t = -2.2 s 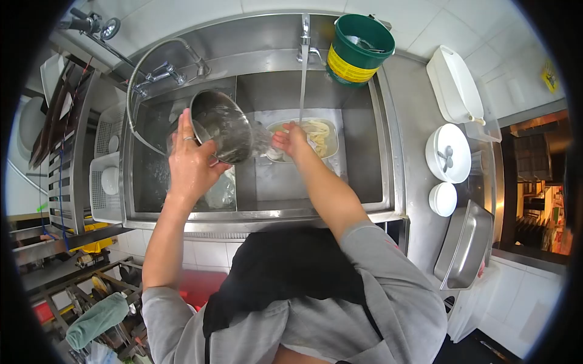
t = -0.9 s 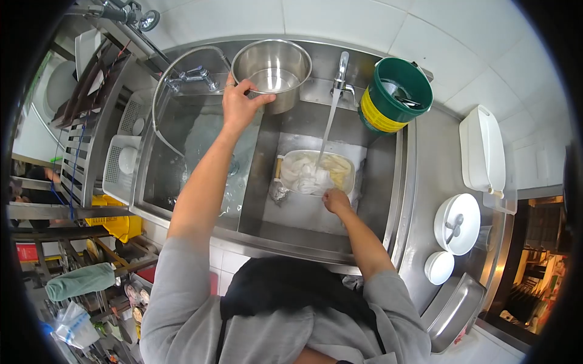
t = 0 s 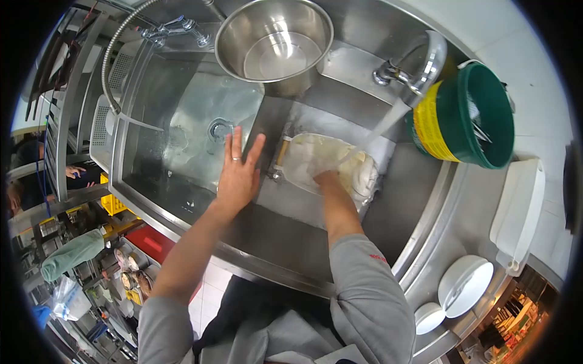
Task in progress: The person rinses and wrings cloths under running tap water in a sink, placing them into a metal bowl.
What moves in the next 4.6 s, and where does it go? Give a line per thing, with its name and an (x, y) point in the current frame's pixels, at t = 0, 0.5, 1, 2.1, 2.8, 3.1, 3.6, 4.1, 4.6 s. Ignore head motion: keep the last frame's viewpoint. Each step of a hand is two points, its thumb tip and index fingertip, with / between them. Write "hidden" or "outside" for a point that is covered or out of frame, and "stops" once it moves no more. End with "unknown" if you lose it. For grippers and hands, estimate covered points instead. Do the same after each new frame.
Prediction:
white cloth: (317, 168) (320, 170) (313, 167) (313, 164) (312, 169) (357, 166) (321, 159) (317, 167) (351, 165)
left hand: (253, 165)/(256, 130) (253, 171)/(258, 136) (247, 169)/(256, 134) (246, 169)/(255, 133) (253, 171)/(258, 134) (255, 173)/(254, 136) (254, 194)/(258, 167) (259, 197)/(266, 164) (340, 159)/(340, 157)
right hand: (313, 175)/(316, 165) (330, 189)/(332, 165) (327, 177)/(331, 163) (328, 184)/(330, 161) (315, 173)/(326, 156) (323, 178)/(326, 168) (320, 166)/(329, 152) (325, 167)/(331, 163) (360, 178)/(364, 165)

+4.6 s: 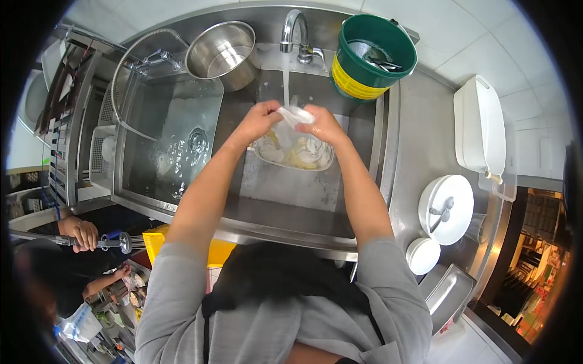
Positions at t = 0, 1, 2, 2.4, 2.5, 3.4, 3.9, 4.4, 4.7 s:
white cloth: (291, 122) (285, 121) (290, 156) (283, 181) (286, 183) (236, 51) (230, 57) stops
white cloth: (312, 148) (312, 148) (312, 148) (312, 148) (312, 148) (321, 144) (292, 134) (283, 115) (286, 112)
left hand: (279, 117)/(281, 117) (278, 109)/(284, 107) (303, 156)/(310, 155) (314, 212)/(315, 211) (318, 211)/(318, 207) (240, 52)/(232, 35) (289, 122)/(286, 114) (285, 126)/(283, 116) (268, 99)/(275, 99)
right hand: (299, 128)/(302, 119) (281, 108)/(283, 105) (297, 132)/(288, 137) (270, 182)/(271, 184) (272, 186)/(274, 187) (309, 152)/(308, 147) (291, 128)/(292, 119) (291, 125)/(289, 109) (284, 109)/(289, 109)

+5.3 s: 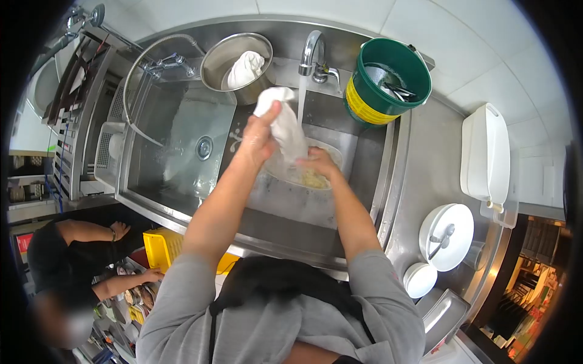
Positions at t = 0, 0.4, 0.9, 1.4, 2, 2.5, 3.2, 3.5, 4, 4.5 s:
white cloth: (283, 123) (279, 144) (295, 137) (288, 139) (291, 146) (310, 128) (296, 136) (293, 131) (293, 163) (294, 210)
left hand: (277, 105)/(282, 107) (282, 130)/(293, 131) (291, 141)/(291, 134) (295, 133)/(293, 132) (287, 134)/(287, 134) (295, 139)/(292, 123) (290, 119)/(295, 123) (281, 108)/(279, 111) (296, 162)/(301, 158) (322, 221)/(324, 219)
right hand: (301, 153)/(302, 144) (280, 140)/(288, 144) (297, 138)/(303, 126) (306, 140)/(309, 125) (296, 144)/(302, 135) (329, 124)/(331, 118) (300, 127)/(301, 127) (300, 118)/(298, 115) (293, 135)/(285, 144) (277, 202)/(281, 203)

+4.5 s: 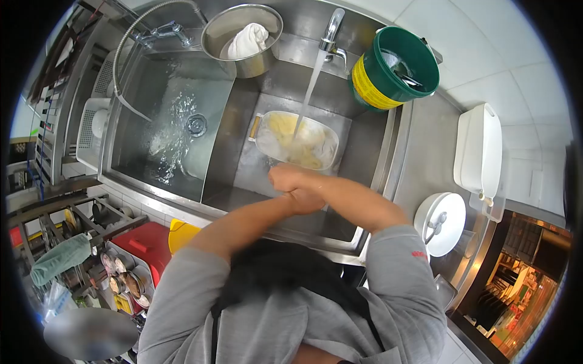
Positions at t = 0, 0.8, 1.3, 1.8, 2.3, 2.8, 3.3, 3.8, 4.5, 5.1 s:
white cloth: (293, 189) (221, 44) stops
pale yellow cloth: (307, 158) (304, 137) (298, 102) (284, 126) (292, 110) (297, 120) (298, 114) (303, 120) (304, 138) (299, 191)
left hand: (319, 202)/(321, 200) (284, 89)/(295, 74) (300, 90)/(296, 91) (282, 109)/(290, 111) (276, 106)/(276, 109) (288, 128)/(285, 109) (290, 114)/(292, 108) (283, 94)/(290, 101) (293, 128)/(299, 123) (320, 211)/(320, 209)
right hand: (272, 182)/(277, 183) (305, 135)/(305, 136) (290, 122)/(291, 112) (275, 120)/(279, 125) (301, 108)/(302, 103) (293, 110)/(296, 107) (312, 96)/(308, 98) (308, 104)/(307, 105) (321, 112)/(308, 127) (270, 184)/(292, 189)

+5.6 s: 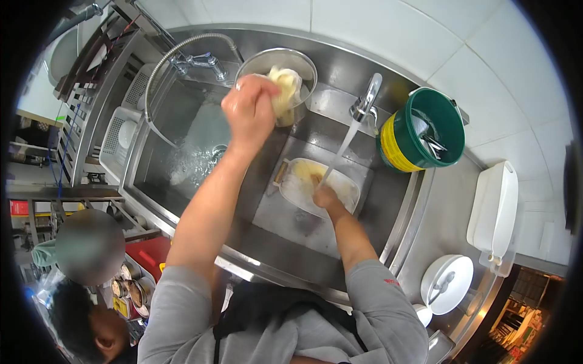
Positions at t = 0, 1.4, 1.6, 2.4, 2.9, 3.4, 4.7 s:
pale yellow cloth: (282, 90) (298, 85) stops
yellow cloth: (311, 174) (315, 172) (326, 159) (326, 156) (323, 167) (318, 156) (311, 239)
left hand: (273, 94)/(276, 91) (331, 163)/(333, 159) (340, 169)/(340, 161) (316, 172)/(317, 161) (317, 154)/(325, 156) (311, 136)/(313, 141) (330, 254)/(330, 251)
right hand: (312, 190)/(313, 182) (321, 172)/(330, 160) (333, 174)/(334, 169) (342, 165)/(345, 158) (319, 166)/(320, 165) (327, 153)/(329, 151) (288, 223)/(299, 225)

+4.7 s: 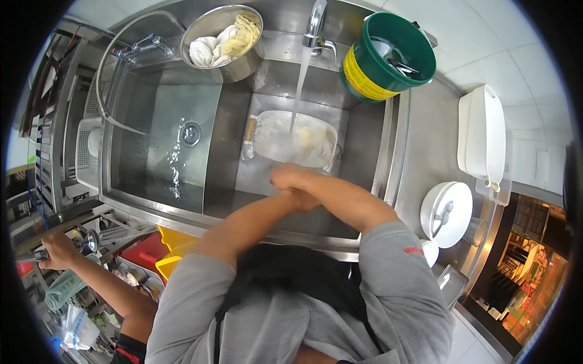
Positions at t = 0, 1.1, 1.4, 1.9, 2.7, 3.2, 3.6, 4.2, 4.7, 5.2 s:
yellow cloth: (293, 188) (212, 47) stops
cream cloth: (312, 138) (299, 119) (289, 105) (286, 101) (283, 131) (297, 152) (287, 153) (295, 181) (277, 170) (234, 38)
left hand: (317, 201)/(317, 198) (303, 117)/(300, 112) (287, 131)/(281, 121) (284, 118)/(284, 100) (282, 117)/(289, 115) (292, 149)/(302, 139) (273, 135)/(282, 135) (313, 202)/(321, 200) (297, 187)/(301, 186) (258, 55)/(242, 40)
right hand: (267, 177)/(280, 178) (299, 128)/(300, 119) (298, 106)/(296, 100) (289, 110)/(289, 102) (284, 122)/(289, 118) (294, 120)/(283, 129) (272, 151)/(278, 141) (274, 179)/(275, 181) (279, 162)/(278, 159) (313, 141)/(312, 138)

